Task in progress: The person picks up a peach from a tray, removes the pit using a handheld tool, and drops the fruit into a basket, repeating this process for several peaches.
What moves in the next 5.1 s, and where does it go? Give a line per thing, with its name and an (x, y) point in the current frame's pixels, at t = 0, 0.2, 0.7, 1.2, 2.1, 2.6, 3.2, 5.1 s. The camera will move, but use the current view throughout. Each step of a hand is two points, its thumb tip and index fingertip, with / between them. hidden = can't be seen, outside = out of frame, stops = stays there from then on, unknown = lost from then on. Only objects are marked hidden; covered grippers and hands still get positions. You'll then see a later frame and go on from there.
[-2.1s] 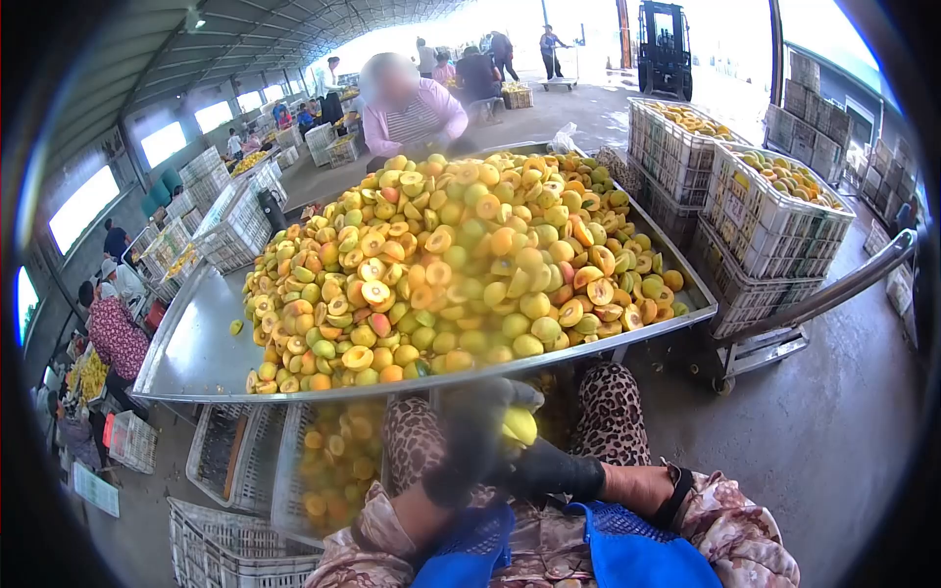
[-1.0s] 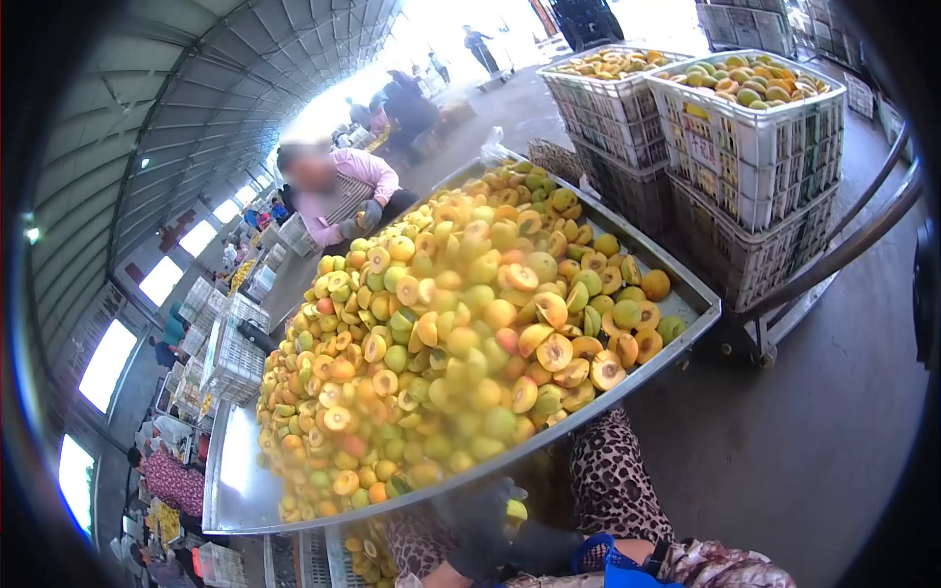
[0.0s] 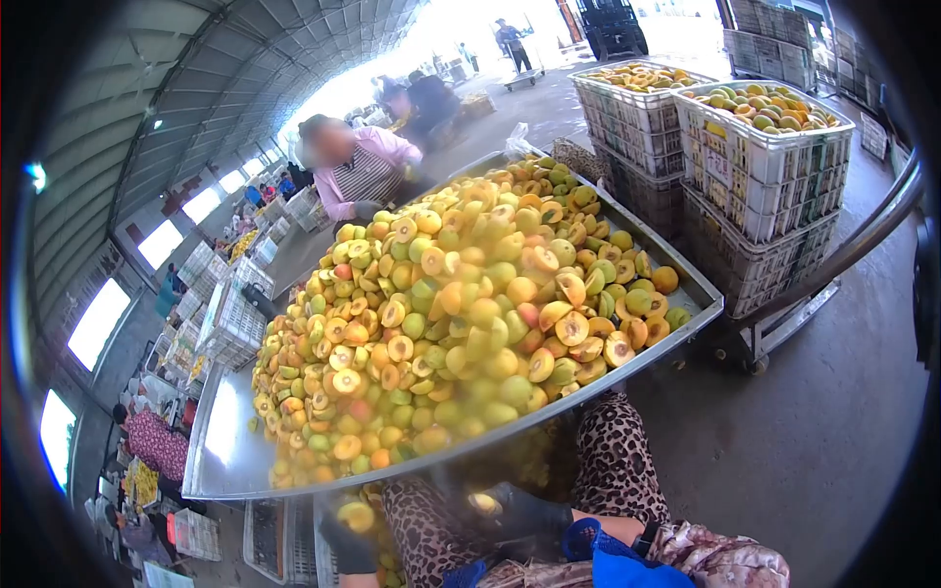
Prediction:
metal pitting tool: (484, 504) (485, 498) (484, 480) (497, 496) (501, 484) (468, 477) (417, 490) (464, 479)
orange peach half: hidden hidden hidden hidden hidden (368, 438) (389, 486) (432, 476)
left hand: (338, 503)/(342, 495) (329, 512)/(330, 505) (436, 472)/(450, 461) (489, 489)/(505, 477) (389, 365)/(376, 374) (353, 438)/(367, 420) (361, 476)/(384, 467) (425, 473)/(424, 455)
right hand: (468, 516)/(479, 525) (492, 502)/(497, 498) (480, 515)/(460, 503) (511, 533)/(501, 536) (494, 504)/(494, 505) (459, 495)/(465, 494) (405, 504)/(413, 503) (455, 499)/(459, 497)

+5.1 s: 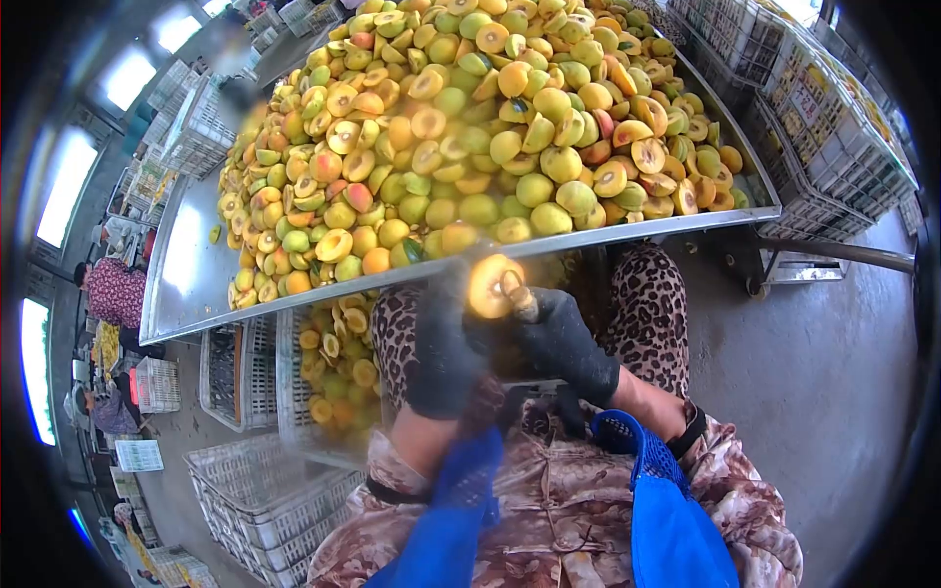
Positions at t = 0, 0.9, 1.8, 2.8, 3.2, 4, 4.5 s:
metal pitting tool: (519, 297) (544, 347) (508, 347) (535, 300) (560, 291) (608, 321) (592, 299)
orange peach half: (494, 285) (563, 327) hidden hidden hidden hidden hidden
yellow peach half: hidden hidden hidden (512, 282) (530, 270) (598, 281) (589, 273)
left hand: (486, 279)/(484, 252) (551, 275)/(560, 305) (397, 185)/(386, 177) (464, 250)/(513, 244) (497, 245)/(533, 235) (580, 258)/(590, 261) (564, 240)/(592, 246)
right hand: (502, 324)/(506, 322) (516, 349)/(499, 336) (515, 359)/(521, 350) (522, 324)/(522, 314) (540, 307)/(541, 285) (595, 315)/(606, 295) (588, 314)/(587, 304)

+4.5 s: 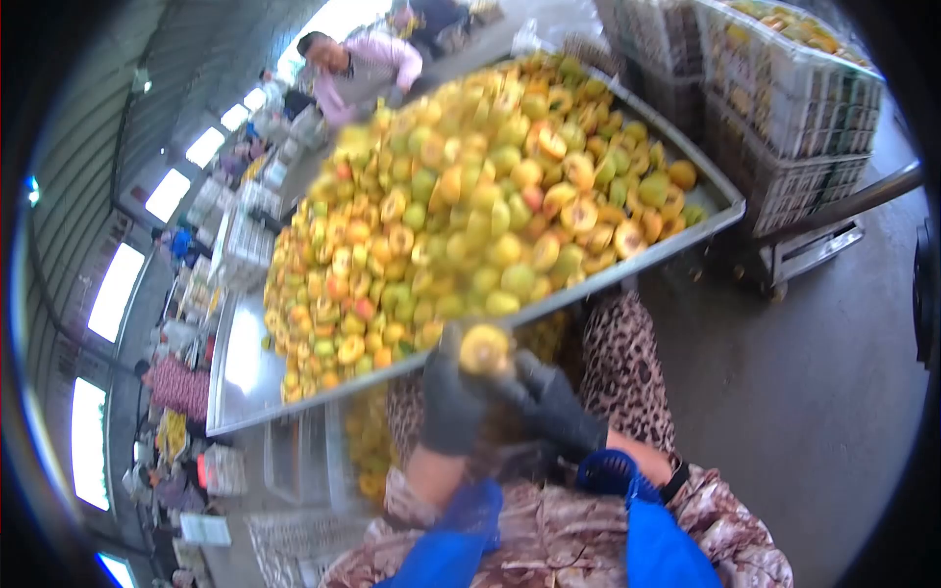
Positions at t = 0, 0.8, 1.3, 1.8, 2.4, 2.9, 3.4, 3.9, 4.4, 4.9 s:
metal pitting tool: (503, 369) (503, 367) (514, 373) (505, 395) (495, 418) (491, 363) (429, 350) (433, 389) (447, 400) (422, 436)
yellow peach half: (484, 350) (488, 339) (509, 348) (465, 404) hidden hidden hidden hidden hidden hidden
yellow peach half: hidden hidden hidden hidden hidden (410, 290) (406, 357) (393, 387) (410, 395) (381, 430)
left hand: (451, 330)/(487, 328) (462, 315)/(495, 322) (493, 331)/(498, 335) (457, 371)/(466, 376) (353, 347)/(355, 341) (428, 299)/(410, 278) (397, 383)/(400, 330) (364, 380)/(391, 366) (377, 372)/(413, 379) (348, 407)/(392, 418)
right hand: (495, 382)/(504, 373) (495, 384)/(498, 375) (509, 381)/(501, 386) (474, 426)/(471, 428) (492, 431)/(507, 420) (482, 380)/(485, 373) (416, 374)/(422, 371) (424, 417)/(436, 406) (434, 425)/(442, 404) (416, 450)/(422, 455)

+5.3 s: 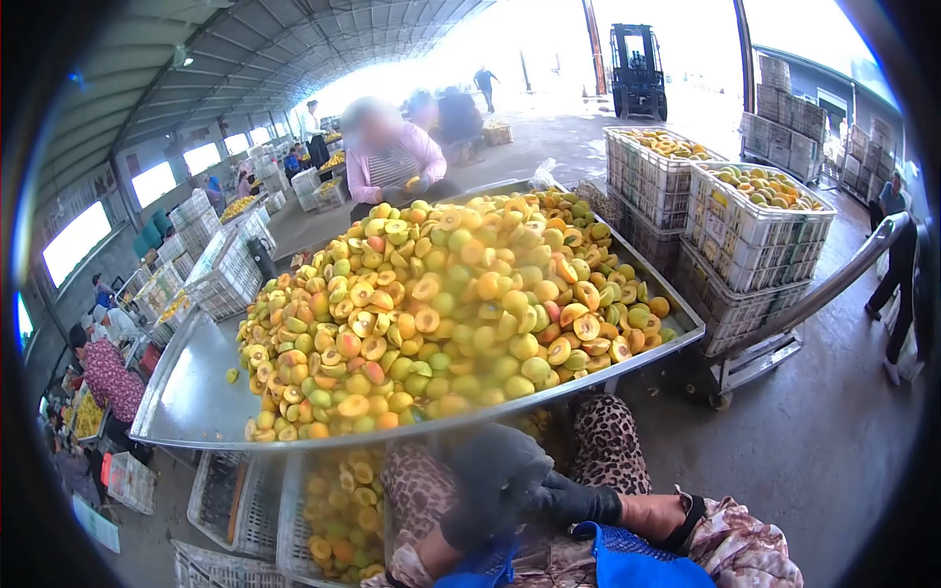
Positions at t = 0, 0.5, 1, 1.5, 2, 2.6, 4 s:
metal pitting tool: (501, 469) (505, 474) (507, 455) (527, 479) (535, 411) (512, 450) hidden
yellow peach half: (474, 430) (455, 418) (382, 453) hidden hidden hidden hidden
yellow peach half: hidden hidden hidden hidden (510, 431) (485, 427) (478, 470)
left hand: (547, 459)/(536, 461) (413, 409)/(447, 397) (375, 444)/(369, 435) (480, 371)/(464, 360) (505, 431)/(512, 404) (463, 421)/(482, 404) (447, 421)/(479, 450)
right hand: (519, 495)/(498, 495) (516, 490)/(515, 483) (521, 477)/(526, 462) (529, 488)/(541, 485) (533, 425)/(523, 428) (506, 466)/(512, 462) (488, 497)/(471, 495)

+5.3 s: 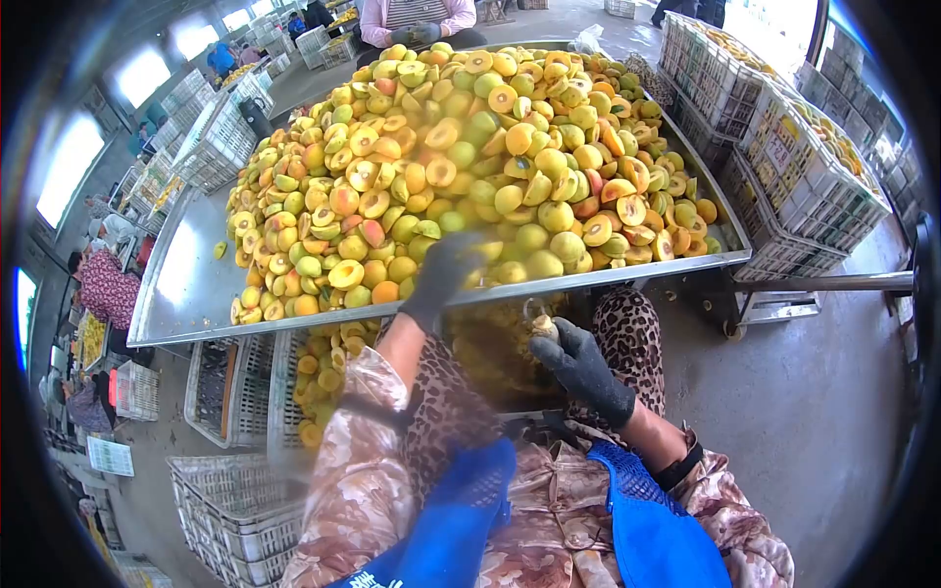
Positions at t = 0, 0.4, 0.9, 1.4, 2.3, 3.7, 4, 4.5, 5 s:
metal pitting tool: (540, 320) (607, 309) (585, 280) (549, 338) (509, 395) (507, 299) (513, 321) (525, 318) hidden
yellow peach half: hidden (519, 248) (538, 325) (545, 321) (506, 360) hidden hidden hidden hidden
yellow peach half: hidden hidden hidden hidden hidden (491, 288) (503, 298) (518, 287) (543, 344)
left hand: (481, 257)/(479, 239) (518, 264)/(518, 241) (523, 305)/(546, 294) (522, 293)/(550, 291) (468, 313)/(500, 346) (457, 269)/(487, 260) (467, 264)/(505, 272) (495, 267)/(516, 272) (527, 291)/(553, 326)
right hand: (535, 345)/(537, 345) (594, 318)/(584, 323) (567, 304)/(563, 299) (543, 359)/(536, 352) (531, 424)/(504, 408) (498, 325)/(497, 308) (503, 347)/(502, 320) (517, 331)/(511, 325) (523, 380)/(500, 377)

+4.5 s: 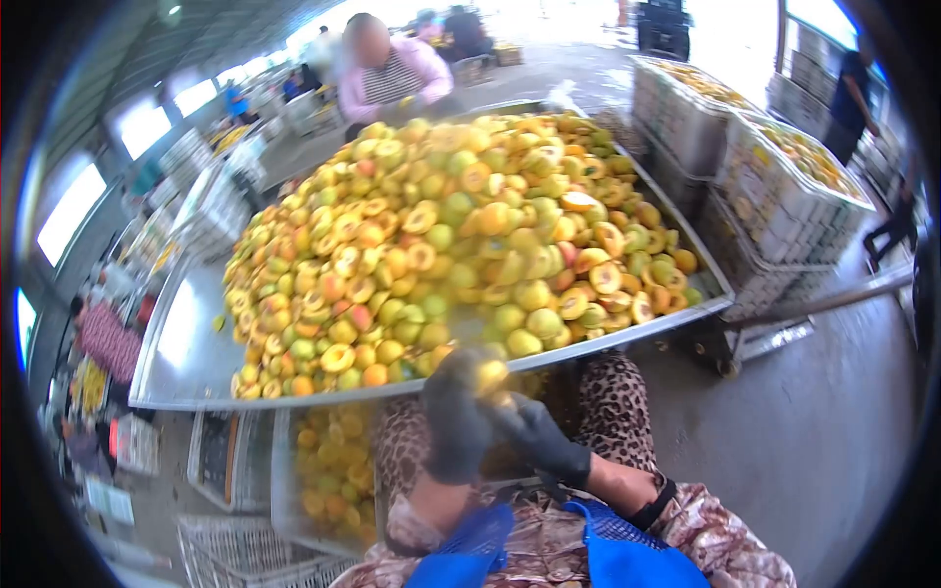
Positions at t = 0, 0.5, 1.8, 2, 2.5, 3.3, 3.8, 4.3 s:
metal pitting tool: (501, 400) hidden (528, 356) (497, 370) (518, 363) (497, 399) (514, 422) (515, 422)
yellow peach half: (490, 376) (505, 435) hidden hidden hidden hidden hidden hidden
yellow peach half: hidden hidden (490, 368) (471, 373) (483, 373) (474, 387) (497, 409) (507, 404)
left hand: (466, 360)/(488, 361) (486, 390)/(515, 417) (490, 391)/(487, 349) (452, 385)/(459, 358) (463, 385)/(471, 355) (431, 376)/(473, 354) (466, 390)/(502, 383) (492, 382)/(518, 384)
right hand: (493, 413)/(490, 407) (499, 459)/(480, 456) (523, 367)/(512, 382) (495, 376)/(484, 386) (509, 376)/(502, 383) (487, 426)/(496, 410) (497, 446)/(499, 407) (508, 433)/(503, 432)

